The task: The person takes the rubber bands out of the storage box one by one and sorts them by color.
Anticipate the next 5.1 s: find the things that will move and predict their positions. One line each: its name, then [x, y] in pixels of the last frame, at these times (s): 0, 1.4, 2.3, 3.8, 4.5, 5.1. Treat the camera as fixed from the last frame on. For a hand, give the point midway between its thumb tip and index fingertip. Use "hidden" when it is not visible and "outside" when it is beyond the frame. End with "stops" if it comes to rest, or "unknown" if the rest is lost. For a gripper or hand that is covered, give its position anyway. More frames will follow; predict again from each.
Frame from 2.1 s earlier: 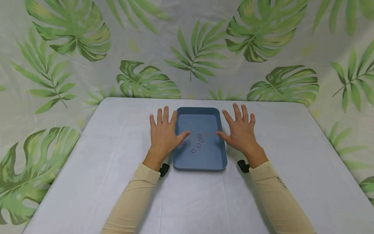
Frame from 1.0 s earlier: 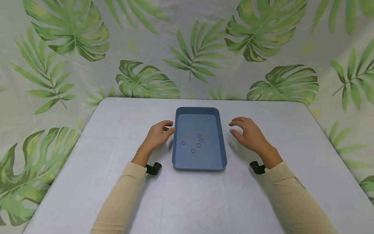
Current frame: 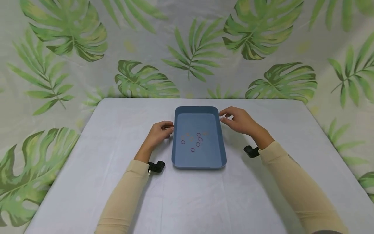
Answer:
orange rubber band: [207, 134] [207, 134] [206, 133] [227, 120] [234, 125] [229, 131]
right hand: [222, 117] [209, 130] [208, 134] [230, 118] [236, 123] [232, 129]

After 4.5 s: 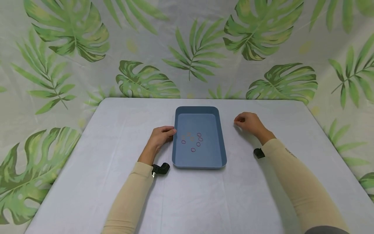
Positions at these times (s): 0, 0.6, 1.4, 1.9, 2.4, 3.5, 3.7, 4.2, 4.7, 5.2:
orange rubber band: [234, 125] [229, 131] stops
red rubber band: [200, 139] [200, 139] [200, 139] [200, 139] [200, 139] [201, 139] [200, 139] [201, 139] [203, 136] [214, 124]
right hand: [237, 123] [232, 129] [232, 129] [222, 119] [208, 124] [203, 139] [203, 139] [204, 139] [206, 133] [216, 123]

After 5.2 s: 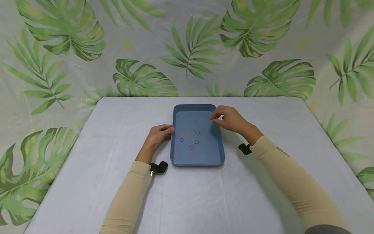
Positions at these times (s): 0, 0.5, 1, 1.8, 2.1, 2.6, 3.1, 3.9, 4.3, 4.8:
red rubber band: [212, 122] [227, 125] [230, 132] [229, 134] stops
right hand: [213, 121] [230, 124] [233, 130] [232, 133] [231, 134] [231, 134] [231, 133] [223, 118] [212, 115] [198, 117]

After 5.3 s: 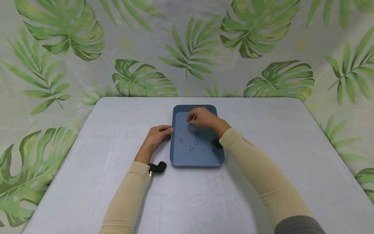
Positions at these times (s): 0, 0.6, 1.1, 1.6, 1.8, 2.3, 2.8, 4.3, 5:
orange rubber band: [187, 133] [187, 133] [186, 132] [187, 132] [186, 132] [186, 131] [198, 124] [234, 128] [233, 128]
right hand: [191, 122] [189, 127] [188, 130] [189, 132] [189, 132] [188, 129] [201, 124] [236, 126] [235, 126]

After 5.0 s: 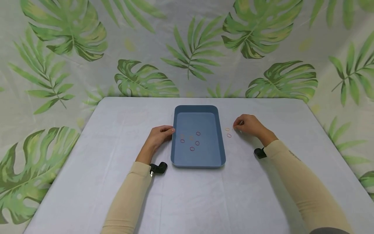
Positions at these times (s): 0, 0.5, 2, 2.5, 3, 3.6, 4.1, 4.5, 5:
right hand: [236, 127] [236, 128] [224, 119] [210, 117] [197, 123] [194, 131] [193, 135] stops

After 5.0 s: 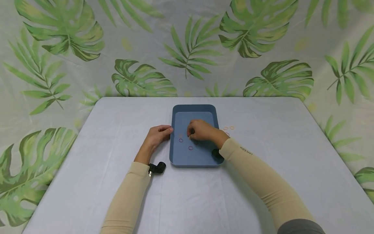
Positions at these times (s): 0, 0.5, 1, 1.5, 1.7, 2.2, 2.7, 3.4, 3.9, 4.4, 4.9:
orange rubber band: [189, 136] [188, 133] [197, 125] [219, 123] [228, 123] [239, 126] stops
right hand: [192, 137] [191, 132] [199, 125] [221, 122] [231, 123] [242, 125] [241, 126] [241, 127] [242, 128] [242, 128] [240, 124]

